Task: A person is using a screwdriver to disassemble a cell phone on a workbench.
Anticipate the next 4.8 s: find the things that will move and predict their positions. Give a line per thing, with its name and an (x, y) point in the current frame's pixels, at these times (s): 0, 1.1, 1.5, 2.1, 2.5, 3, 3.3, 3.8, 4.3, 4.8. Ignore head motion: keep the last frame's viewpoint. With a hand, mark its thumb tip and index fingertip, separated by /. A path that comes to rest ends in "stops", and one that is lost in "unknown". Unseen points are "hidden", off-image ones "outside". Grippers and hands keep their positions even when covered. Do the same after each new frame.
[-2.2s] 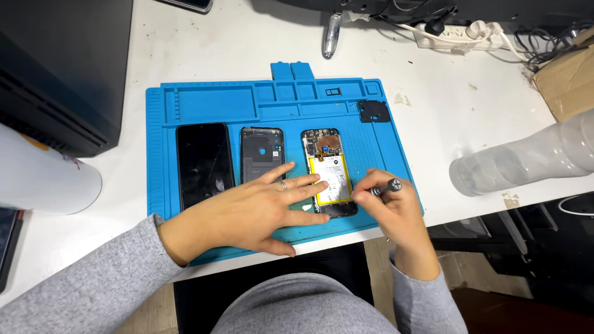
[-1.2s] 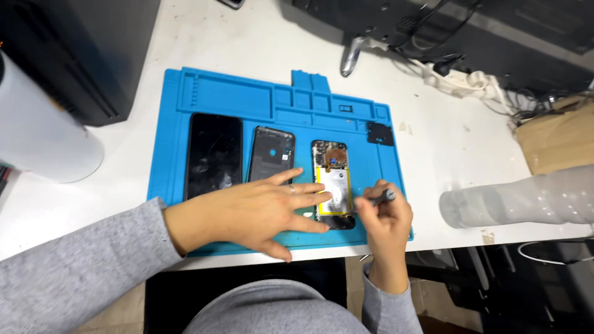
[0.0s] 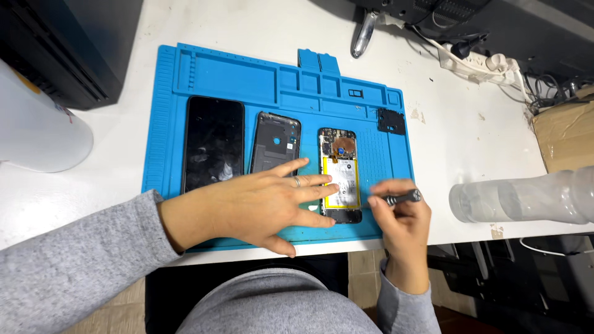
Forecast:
gray metal precision screwdriver: (395, 199) (388, 195) (386, 197) (388, 202) (383, 200) (392, 199) (394, 200) (385, 201) (387, 192) (390, 204)
right hand: (374, 195)/(377, 193) (371, 188)/(375, 194) (370, 194)/(370, 201) (382, 201)/(364, 195) (370, 188)/(380, 207) (377, 197)/(364, 196) (382, 192)/(382, 206) (385, 203)/(359, 205) (373, 186)/(371, 196) (376, 198)/(359, 201)

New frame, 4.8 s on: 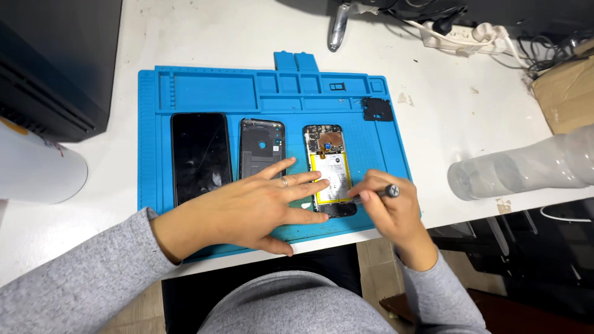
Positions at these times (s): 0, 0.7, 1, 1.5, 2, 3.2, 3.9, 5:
gray metal precision screwdriver: (378, 194) (382, 188) (381, 189) (380, 195) (381, 194) (375, 188) (375, 186) (431, 189)
right hand: (362, 190)/(349, 195) (385, 178)/(374, 206) (382, 180)/(370, 201) (375, 189)/(359, 193) (364, 197)/(364, 197) (355, 186)/(350, 182) (361, 181)/(375, 197) (436, 183)/(418, 188)

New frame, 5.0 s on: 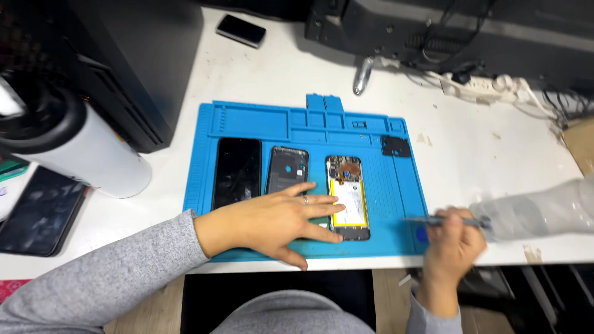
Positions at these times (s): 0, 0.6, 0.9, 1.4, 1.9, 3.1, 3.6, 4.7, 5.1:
gray metal precision screwdriver: (445, 221) (449, 229) (453, 233) (448, 233) (447, 233) (448, 227) stops
left hand: (305, 269)/(339, 241) (359, 141)/(352, 145) (364, 131)/(357, 139) (366, 128)/(363, 130) (371, 130)/(360, 136) (362, 212)/(360, 217) (365, 225)/(363, 224) (370, 226)/(366, 224) (374, 225)/(364, 223)
right hand: (450, 214)/(433, 219) (455, 221)/(435, 233) (456, 226)/(436, 234) (456, 227)/(434, 232) (453, 226)/(432, 231) (456, 220)/(437, 232) (450, 217)/(431, 230) stops

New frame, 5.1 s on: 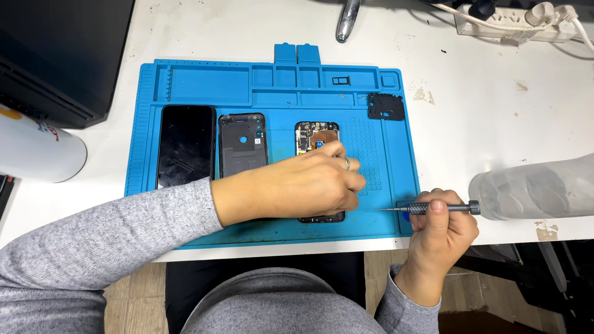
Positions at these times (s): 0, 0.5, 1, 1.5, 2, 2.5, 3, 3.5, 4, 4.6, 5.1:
gray metal precision screwdriver: (431, 208) (430, 208) (430, 207) (427, 202) (419, 191) (382, 202) (383, 202) (383, 202) (379, 198) stops
left hand: (345, 206)/(331, 205) (344, 207)/(329, 203) (330, 209)/(331, 205) (320, 207)/(326, 208) (291, 253)/(314, 224) (285, 260)/(315, 221) stops
right hand: (437, 198)/(417, 208) (438, 198)/(418, 208) (437, 198)/(416, 207) (436, 194)/(415, 205) (410, 197)/(420, 178) (386, 202)/(377, 194) (384, 201)/(375, 196) (383, 200)/(375, 196) (374, 194)/(372, 193) (379, 194)/(365, 187) (385, 198)/(374, 192)

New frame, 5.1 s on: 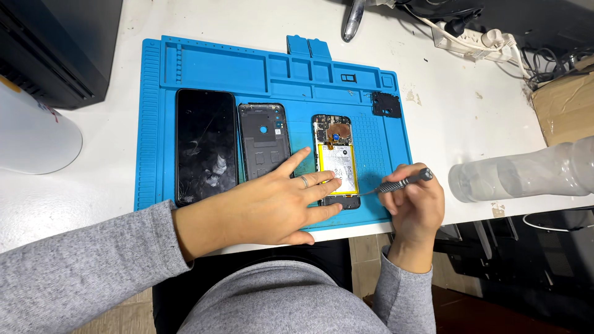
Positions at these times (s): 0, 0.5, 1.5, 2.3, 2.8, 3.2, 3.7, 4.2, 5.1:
right hand: (406, 185)/(392, 181) (400, 186)/(393, 184) (389, 183)/(395, 183) (397, 189)/(387, 186) (395, 189)/(387, 187) (395, 174)/(394, 193) (395, 182)/(393, 192) (403, 192)/(383, 188) (391, 184)/(383, 192)

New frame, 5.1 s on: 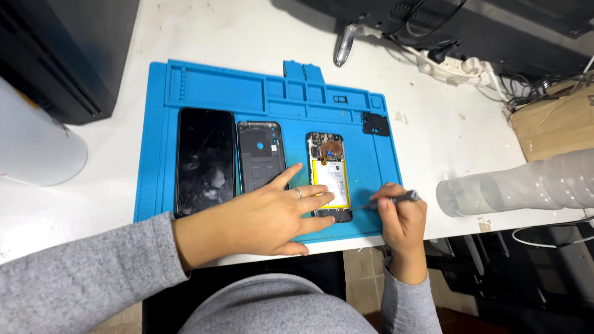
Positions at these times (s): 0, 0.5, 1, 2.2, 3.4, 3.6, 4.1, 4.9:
right hand: (382, 198)/(376, 206) (389, 200)/(374, 200) (383, 195)/(380, 202) (391, 198)/(367, 194) (383, 188)/(383, 200) (378, 192)/(370, 196) (384, 188)/(379, 201) (374, 200)/(370, 198)

